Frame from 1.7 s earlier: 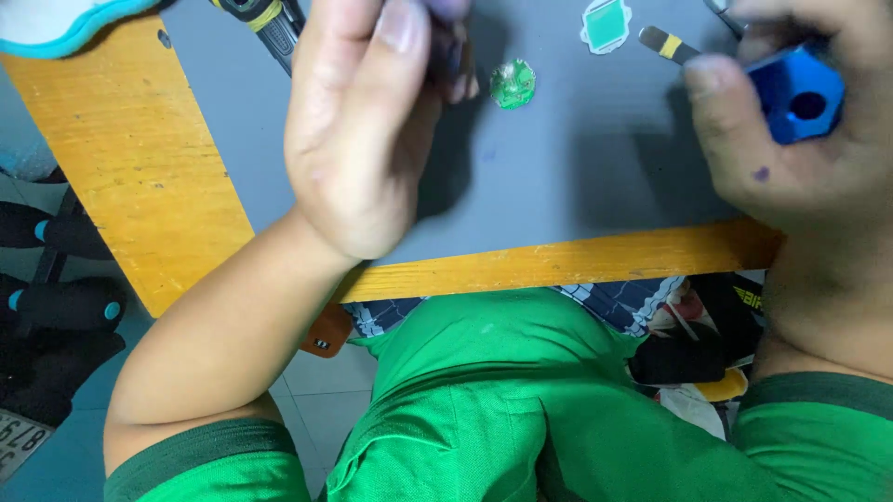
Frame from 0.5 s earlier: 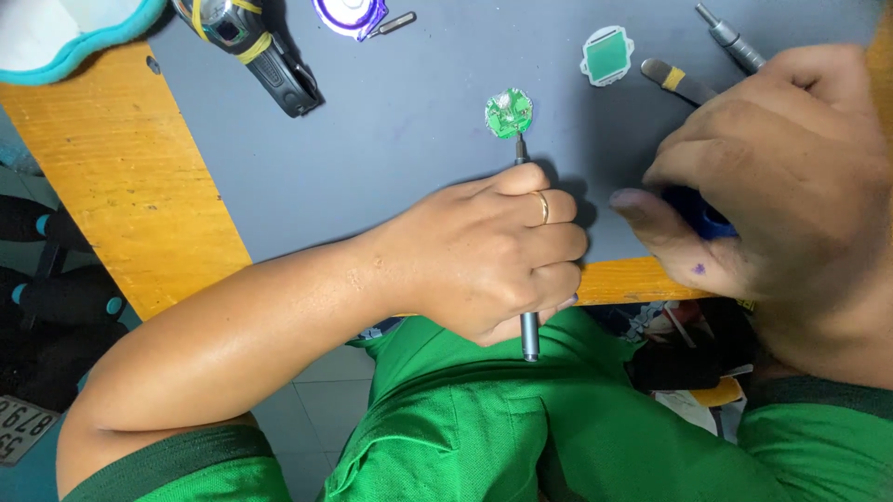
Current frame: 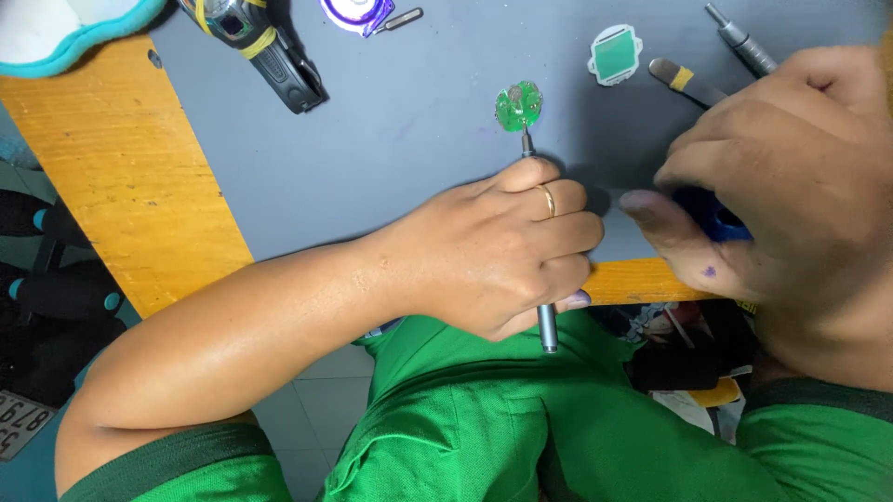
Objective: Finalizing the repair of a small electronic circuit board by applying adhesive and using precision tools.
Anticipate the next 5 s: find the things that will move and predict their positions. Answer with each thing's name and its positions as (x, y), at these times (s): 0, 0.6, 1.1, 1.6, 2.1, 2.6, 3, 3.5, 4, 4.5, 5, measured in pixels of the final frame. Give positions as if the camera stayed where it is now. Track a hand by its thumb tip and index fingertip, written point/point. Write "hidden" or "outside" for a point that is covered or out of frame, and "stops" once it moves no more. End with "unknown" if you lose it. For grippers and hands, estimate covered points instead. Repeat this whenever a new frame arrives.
round green circuit board: (518, 106) (519, 95) (514, 101) (520, 102) (521, 104) (559, 143) (546, 116) (550, 114) (550, 114) (529, 117) (528, 112)
dark gray pen-style screwdriver: (539, 240) (539, 233) (531, 238) (536, 235) (535, 246) (484, 205) (510, 162) (564, 182) (744, 162) (618, 216) (603, 210)
blue hexagonal metal block: (714, 216) hidden hidden hidden hidden hidden hidden hidden hidden (798, 166) (783, 182)
left hand: (589, 291)/(556, 265) (592, 297)/(556, 264) (585, 288)/(545, 263) (590, 284)/(546, 256) (593, 299)/(550, 263) (527, 151)/(538, 133) (495, 137)/(530, 95) (558, 142)/(563, 68) (516, 130)/outside (506, 142)/(545, 30) (518, 131)/(532, 11)
right hand: (628, 173)/(677, 189) (611, 114)/(559, 87) (587, 115)/(543, 82) (605, 122)/(542, 77) (594, 134)/(542, 76) (626, 143)/(586, 111) (582, 187)/(609, 116) (600, 214)/(606, 160) (765, 240)/(801, 155) (632, 271)/(671, 231) (610, 267)/(657, 234)

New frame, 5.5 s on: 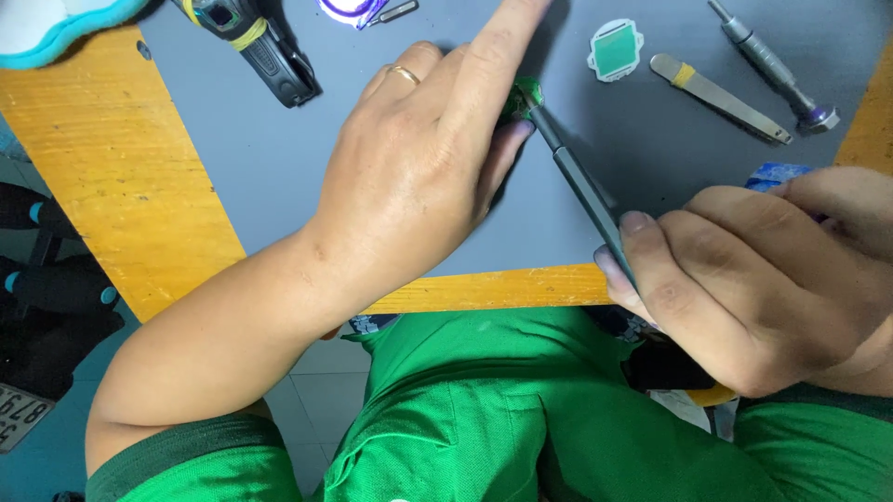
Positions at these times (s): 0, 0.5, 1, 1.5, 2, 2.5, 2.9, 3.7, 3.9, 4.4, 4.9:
round green circuit board: (523, 98) (523, 97) (529, 95) (538, 97) (536, 125) (527, 134) (527, 134) (527, 134) (527, 134) (537, 117) (532, 63)
dark gray pen-style screwdriver: (589, 195) (589, 194) (591, 197) (593, 211) (577, 242) (563, 299) (558, 242) (564, 289) (564, 280) (550, 243) (533, 216)
blue hexagonal metal block: (780, 179) (787, 177) (786, 180) (828, 258) (819, 265) (782, 293) (648, 491) (647, 455) (739, 405) (638, 86) (604, 74)
left hand: (514, 120)/outside (515, 117)/outside (517, 113)/(532, 1) (521, 118)/(545, 8) (525, 152)/(558, 41) (599, 287)/(605, 254) (651, 301)/(609, 262) (635, 391)/(594, 351) (628, 356)/(577, 352) (611, 340)/(571, 349) (612, 318)/(572, 329)
right hand: (602, 276)/(645, 231) (596, 283)/(644, 226) (594, 276)/(645, 231) (646, 246)/(661, 271) (643, 237)/(670, 315) (605, 286)/(649, 337) outside outside outside/(664, 486) (575, 105)/(559, 80) (559, 32)/(625, 70)

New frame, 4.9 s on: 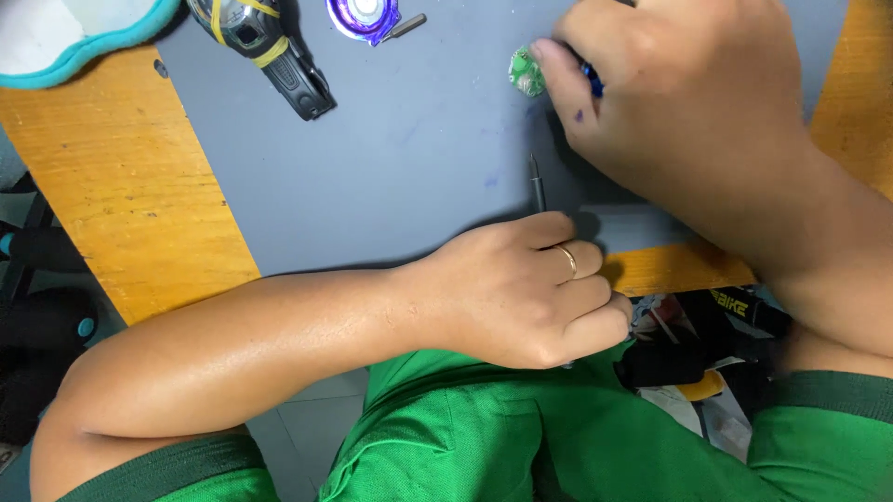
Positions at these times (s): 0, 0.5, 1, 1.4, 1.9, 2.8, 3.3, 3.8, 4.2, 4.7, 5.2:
round green circuit board: (527, 71) (535, 63) (535, 63) (534, 60) (532, 59) (552, 68) stops
dark gray pen-style screwdriver: (540, 206) (542, 181) (554, 206) (552, 162) (554, 155) (575, 183) (573, 201) (572, 207) (565, 186) (573, 199) (570, 189)
blue hexagonal metal block: (592, 79) (668, 33) (630, 56) (623, 45) (618, 49) outside (794, 148) (705, 307) (644, 416) (631, 357) (630, 347)
left hand: (621, 293)/(583, 310) (617, 258)/(576, 287) (615, 233)/(572, 271) (608, 206)/(583, 227) (615, 202)/(602, 217) (670, 275)/(583, 251) (665, 295)/(570, 265) (666, 297)/(576, 268) (669, 273)/(580, 247) (656, 290)/(593, 262) (659, 276)/(584, 246)
right hand: (548, 44)/(611, 75) (602, 40)/(571, 10) (577, 64)/(549, 18) (573, 55)/(556, 24) (563, 57)/(553, 22) outside unknown

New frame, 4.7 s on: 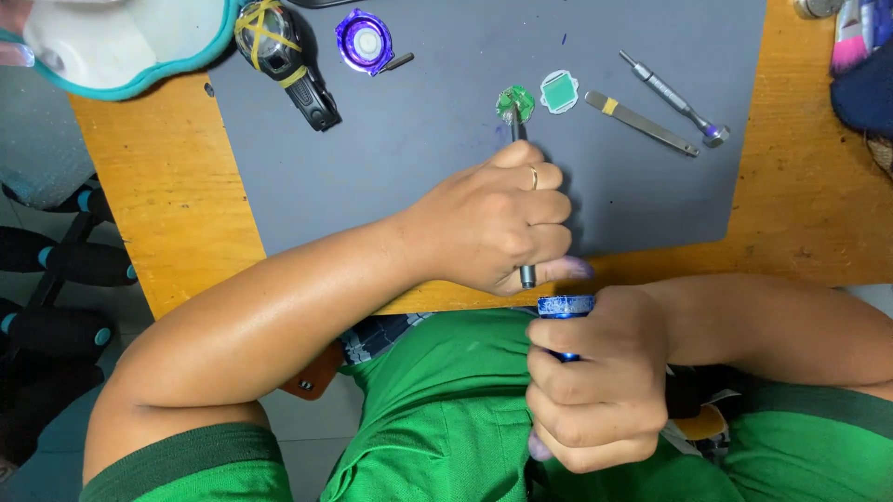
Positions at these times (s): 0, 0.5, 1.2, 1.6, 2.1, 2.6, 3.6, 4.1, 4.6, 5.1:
dark gray pen-style screwdriver: (522, 195) (519, 187) (518, 181) (519, 185) (519, 189) (516, 180) (518, 183) (526, 211) (524, 221) (524, 191)
blue hexagonal metal block: (565, 318) (564, 309) (564, 305) (572, 414) (564, 407) (561, 368) (549, 328) (546, 320) (551, 358) (561, 334)
left hand: (585, 264)/(542, 249) (586, 252)/(534, 236) (585, 236)/(528, 231) (592, 244)/(538, 234) (588, 252)/(540, 239) (583, 241)/(535, 229) (587, 246)/(532, 232) (590, 265)/(527, 247) (594, 265)/(535, 256) (559, 243)/(526, 251)
right hand: (529, 437)/(542, 408) (527, 439)/(538, 402) (531, 434)/(541, 398) (561, 485)/(540, 457) (552, 478)/(531, 450) (549, 469)/(529, 444) (518, 467)/(535, 433) (514, 469)/(518, 416) outside/(526, 443) (521, 477)/(538, 413)

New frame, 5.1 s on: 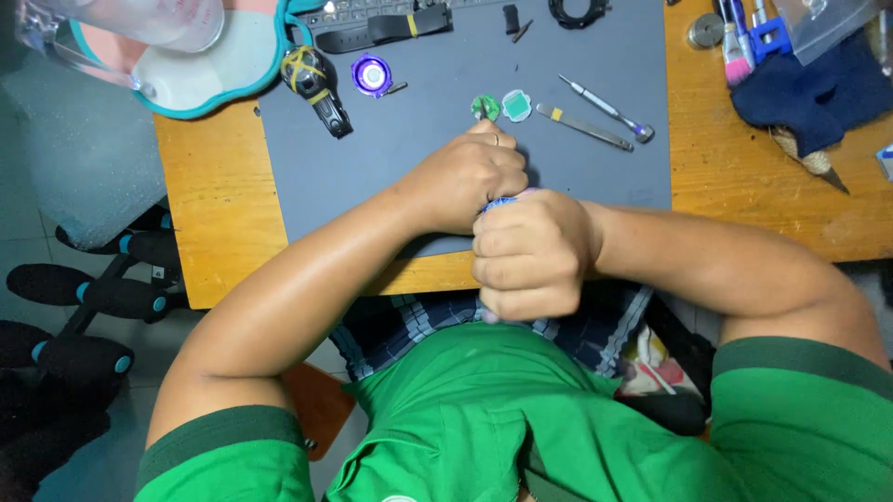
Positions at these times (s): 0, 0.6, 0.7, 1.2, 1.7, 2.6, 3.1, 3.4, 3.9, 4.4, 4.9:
blue hexagonal metal block: (502, 205) (527, 299) (518, 276) (500, 291) (509, 283) (507, 253) (501, 249) (499, 250) (504, 234) (491, 197) (554, 248)
left hand: (521, 195)/(496, 202) (545, 195)/(497, 196) (544, 192)/(496, 197) (535, 179)/(495, 191) (529, 187)/(501, 201) (531, 184)/(501, 198) (528, 181)/(496, 195) (529, 179)/(493, 195) (532, 173)/(498, 192) (529, 177)/(496, 192) (539, 196)/(509, 209)
right hand: (478, 313)/(496, 284) (514, 410)/(517, 380) (509, 403)/(511, 370) (491, 415)/(503, 393) (505, 395)/(510, 374) (494, 364)/(501, 339) (485, 358)/(498, 336) (482, 356)/(500, 336) (481, 348)/(493, 323) (508, 420)/(532, 384) (532, 361)/(577, 338)

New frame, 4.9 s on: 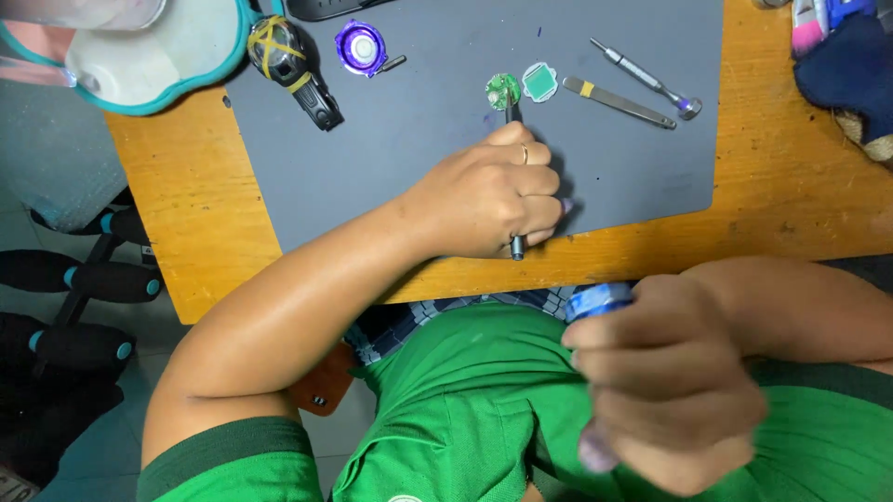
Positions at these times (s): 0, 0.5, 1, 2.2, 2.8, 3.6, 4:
dark gray pen-style screwdriver: (513, 177) (515, 182) (530, 202) (523, 140) (533, 144) (540, 136) (542, 137)
blue hexagonal metal block: (599, 304) (650, 174) (691, 196) (658, 167) (652, 263) (628, 239) (654, 314)
left hand: (570, 215)/(534, 228) (562, 216)/(532, 233) (572, 234)/(539, 244) (575, 168)/(552, 177) (565, 173)/(562, 194) (584, 136)/(561, 159) (592, 140)/(566, 161)
right hand: (576, 452)/(626, 418) (647, 178)/(673, 152) (702, 227)/(712, 182) (640, 190)/(654, 143) (624, 295)/(652, 220) (613, 260)/(641, 198) (659, 277)/(637, 256)

